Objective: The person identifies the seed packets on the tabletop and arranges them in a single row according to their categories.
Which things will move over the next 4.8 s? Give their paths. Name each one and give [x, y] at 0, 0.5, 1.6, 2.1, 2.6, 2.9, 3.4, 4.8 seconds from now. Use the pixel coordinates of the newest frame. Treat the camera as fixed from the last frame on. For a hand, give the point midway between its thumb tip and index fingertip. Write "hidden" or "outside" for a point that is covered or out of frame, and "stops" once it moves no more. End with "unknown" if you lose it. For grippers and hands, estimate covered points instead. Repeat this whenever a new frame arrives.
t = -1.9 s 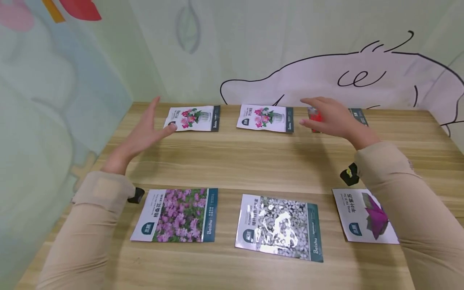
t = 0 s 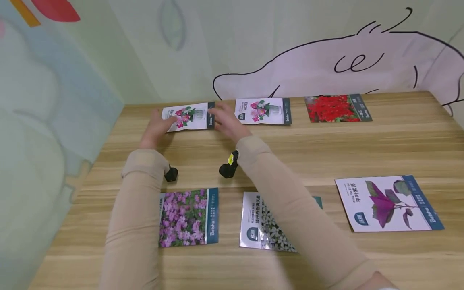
white seed packet with pink potted lotus: [188, 117] [185, 124] [187, 112] [175, 118] [167, 137] [162, 144] [165, 151] [165, 151]
left hand: [159, 113] [157, 119] [175, 107] [165, 111] [150, 129] [140, 134] [144, 142] [164, 120]
right hand: [205, 108] [204, 120] [181, 125] [186, 127] [180, 144] [174, 153] [176, 159] [224, 129]

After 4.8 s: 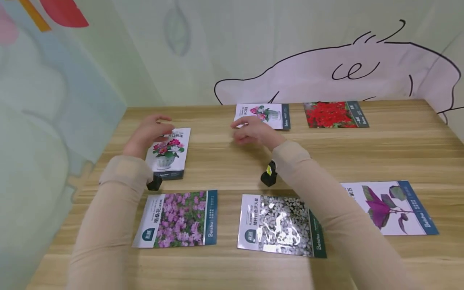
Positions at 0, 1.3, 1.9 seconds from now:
left hand: [166, 123] [219, 116] unknown
right hand: [224, 132] [280, 108] unknown

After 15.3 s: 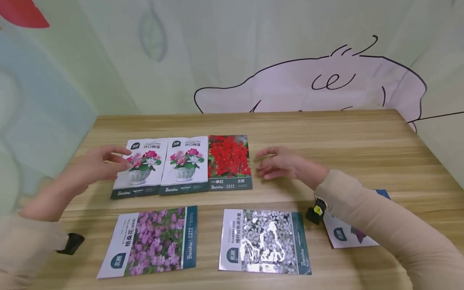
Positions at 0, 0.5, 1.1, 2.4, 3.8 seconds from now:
seed packet with many pink-purple flowers: [152, 241] [152, 241] [152, 241] [162, 238] [175, 149]
left hand: [127, 159] [103, 202] [108, 216] [125, 215] [163, 155]
right hand: [249, 161] [230, 180] [205, 202] [194, 205] [206, 160]

